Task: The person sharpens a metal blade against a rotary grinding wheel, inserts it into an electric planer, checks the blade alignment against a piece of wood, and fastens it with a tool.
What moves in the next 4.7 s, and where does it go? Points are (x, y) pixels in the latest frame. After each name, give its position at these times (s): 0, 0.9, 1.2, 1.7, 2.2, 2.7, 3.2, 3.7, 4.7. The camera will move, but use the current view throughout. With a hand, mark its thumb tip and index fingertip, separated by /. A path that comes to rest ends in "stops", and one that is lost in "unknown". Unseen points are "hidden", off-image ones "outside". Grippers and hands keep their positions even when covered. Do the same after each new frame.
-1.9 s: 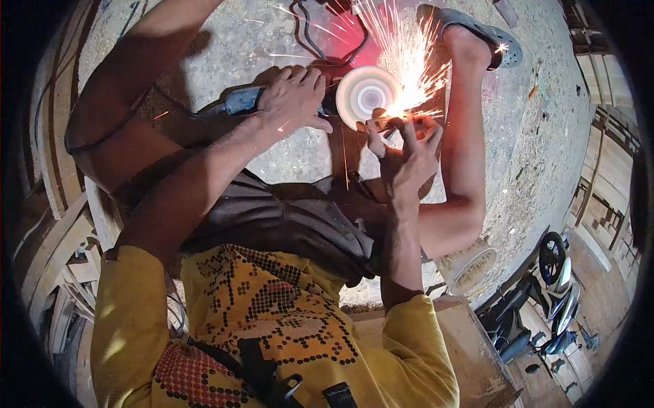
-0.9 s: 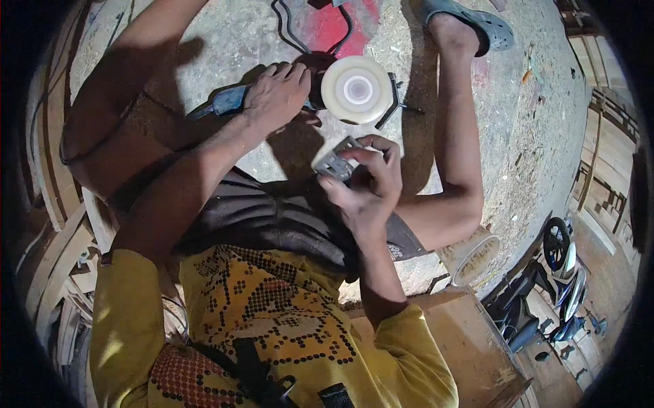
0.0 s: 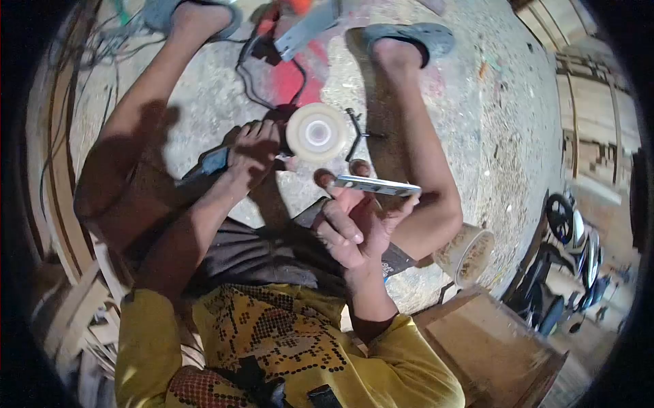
small metal planer blade: (376, 186) (334, 147) (339, 149) (343, 149) (351, 146) (357, 145) (350, 188) (398, 196) (341, 148)
left hand: (271, 146)/(272, 132) (292, 170)/(273, 126) (286, 168)/(273, 128) (286, 168)/(273, 128) (293, 172)/(274, 127) (292, 170)/(271, 129) (279, 160)/(271, 130) (271, 146)/(271, 133) (291, 170)/(274, 127)
right hand: (420, 191)/(363, 161) (326, 164)/(340, 145) (330, 169)/(334, 147) (328, 166)/(336, 149) (339, 160)/(348, 144) (340, 156)/(355, 145) (377, 201)/(356, 184) (439, 201)/(387, 177) (326, 166)/(344, 144)

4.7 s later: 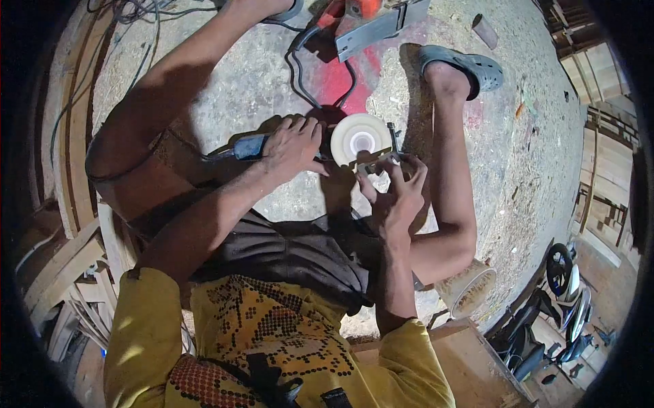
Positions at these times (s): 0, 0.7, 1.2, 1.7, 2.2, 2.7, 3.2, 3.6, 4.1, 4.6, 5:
small metal planer blade: (380, 163) (377, 166) (382, 168) (387, 164) (397, 164) (331, 209) (434, 220) (434, 230) (418, 200) (380, 162) (382, 165)
left hand: (321, 173)/(314, 125) (318, 171)/(313, 126) (319, 172)/(314, 126) (324, 172)/(316, 124) (323, 172)/(317, 123) (319, 153)/(313, 123) (303, 167)/(312, 127) (312, 148)/(311, 132) (314, 164)/(317, 127) (325, 172)/(317, 125) (323, 173)/(318, 125)
right hand: (361, 178)/(384, 161) (355, 175)/(373, 162) (356, 172)/(376, 162) (369, 175)/(384, 162) (375, 171)/(396, 164) (301, 224)/(324, 203) (466, 228)/(428, 199) (464, 230)/(427, 212) (461, 219)/(411, 190) (363, 175)/(380, 158) (365, 177)/(378, 160)

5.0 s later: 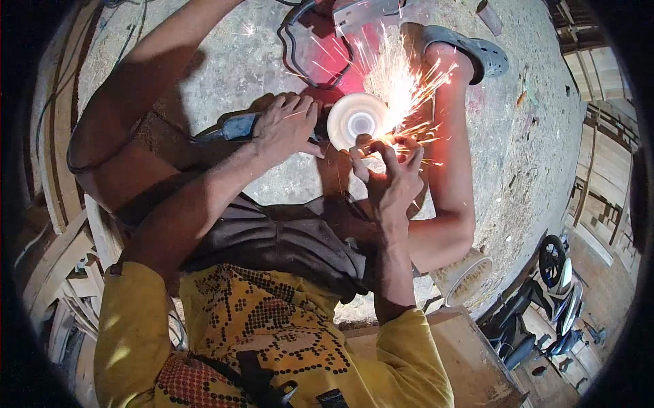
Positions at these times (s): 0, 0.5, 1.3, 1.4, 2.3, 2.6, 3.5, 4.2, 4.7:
small metal planer blade: (380, 147) (376, 150) (388, 151) (390, 151) (419, 218) (443, 229) (421, 212) (426, 203) (414, 175)
left hand: (317, 154)/(312, 103) (307, 149)/(307, 108) (320, 155)/(311, 104) (318, 156)/(311, 104) (301, 148)/(309, 104) (296, 143)/(311, 106) (313, 146)/(307, 111) (311, 124)/(311, 114) (305, 133)/(311, 106)
right hand: (362, 159)/(376, 142) (354, 161)/(369, 147) (367, 157)/(388, 150) (369, 156)/(390, 149) (461, 233)/(415, 199) (472, 240)/(439, 211) (454, 221)/(413, 190) (455, 211)/(418, 183) (444, 192)/(412, 163)

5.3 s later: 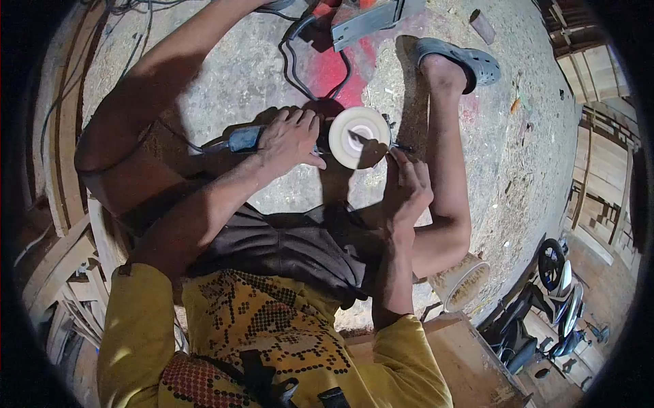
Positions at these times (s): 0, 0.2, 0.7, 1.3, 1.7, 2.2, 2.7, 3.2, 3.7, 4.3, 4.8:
small metal planer blade: (401, 151) (380, 151) (371, 160) (440, 190) (437, 189) (414, 167) (416, 172) (410, 172) (410, 166) (394, 165) (385, 159)
right hand: (390, 166)/(395, 149) (387, 159)/(384, 144) (380, 170)/(379, 149) (441, 194)/(436, 191) (441, 195)/(433, 189) (410, 181)/(410, 178) (411, 184)/(410, 176) (405, 174)/(411, 173) (414, 170)/(413, 167) (396, 169)/(401, 169) (382, 173)/(383, 172)

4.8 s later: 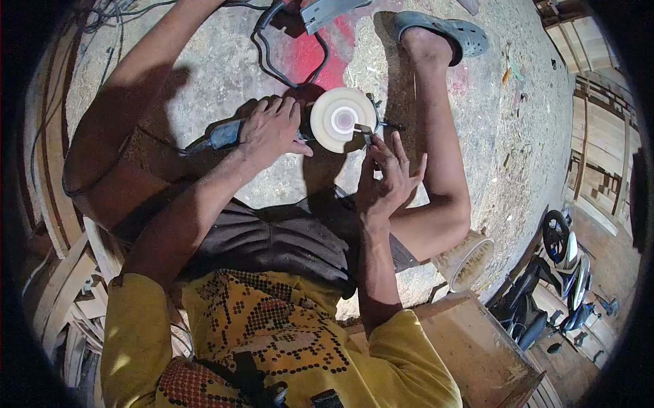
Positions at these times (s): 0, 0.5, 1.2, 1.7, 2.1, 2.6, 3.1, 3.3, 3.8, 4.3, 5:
small metal planer blade: (371, 140) (372, 138) (409, 170) (412, 170) (388, 145) (376, 133) (413, 165) (425, 180) (432, 211) (430, 225) (396, 197)
blue angle grinder with pale wheel: (317, 123) (317, 124) (316, 124) (314, 122) (316, 122) (316, 123) (315, 122) (314, 118) (307, 111) hidden (124, 70)
left hand: (307, 155)/(292, 106) (306, 153)/(291, 107) (306, 156)/(290, 108) (305, 154)/(292, 106) (309, 154)/(291, 109) (307, 153)/(293, 108) (309, 148)/(291, 109) (301, 143)/(294, 108) (296, 142)/(283, 110) unknown
right hand: (370, 154)/(370, 153) (369, 159)/(371, 156) (405, 172)/(410, 171) (419, 182)/(410, 169) (390, 157)/(398, 144) (374, 161)/(370, 147) (410, 178)/(417, 167) (432, 192)/(421, 167) (432, 229)/(432, 195) (440, 235)/(431, 217) (395, 196)/(403, 186)

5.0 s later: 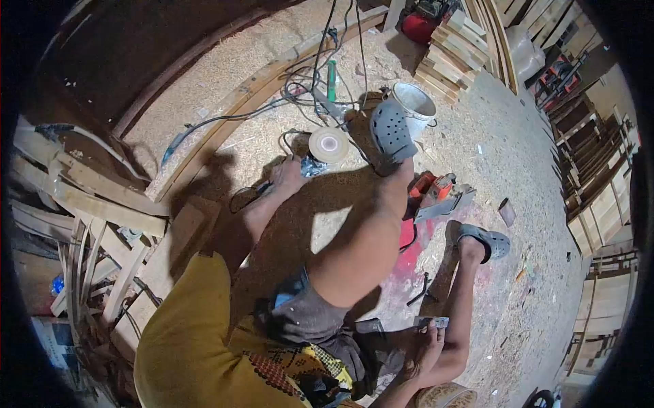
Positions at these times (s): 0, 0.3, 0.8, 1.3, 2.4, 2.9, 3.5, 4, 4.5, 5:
small metal planer blade: (431, 322) (421, 312) (417, 311) (453, 335) (412, 379) (412, 379) hidden hidden hidden hidden
blue angle grinder with pale wheel: (311, 163) (316, 168) (322, 170) stops
orange electric planer: (437, 196) (437, 196) (437, 196) (437, 198) (406, 275) (408, 278) (399, 292) (411, 300) (412, 291) (388, 298)
pale wooden stick: hidden hidden hidden hidden (342, 402) outside outside (430, 327) (425, 303) (423, 303)
left hand: (309, 178)/(297, 164) (314, 185)/(301, 167) (386, 139)/(377, 120) (453, 190)/(435, 170) (410, 276)/(398, 261) (417, 277)/(397, 248) (409, 289)/(402, 277) (412, 305)/(394, 284) (418, 290)/(413, 257) (402, 274)/(401, 269)
right hand: (431, 322)/(436, 318) (422, 310)/(425, 310) (414, 313)/(425, 301) (450, 338)/(460, 330) (370, 396)/(376, 394) outside outside (427, 325)/(438, 321) (419, 310)/(434, 304) (417, 309)/(434, 303)

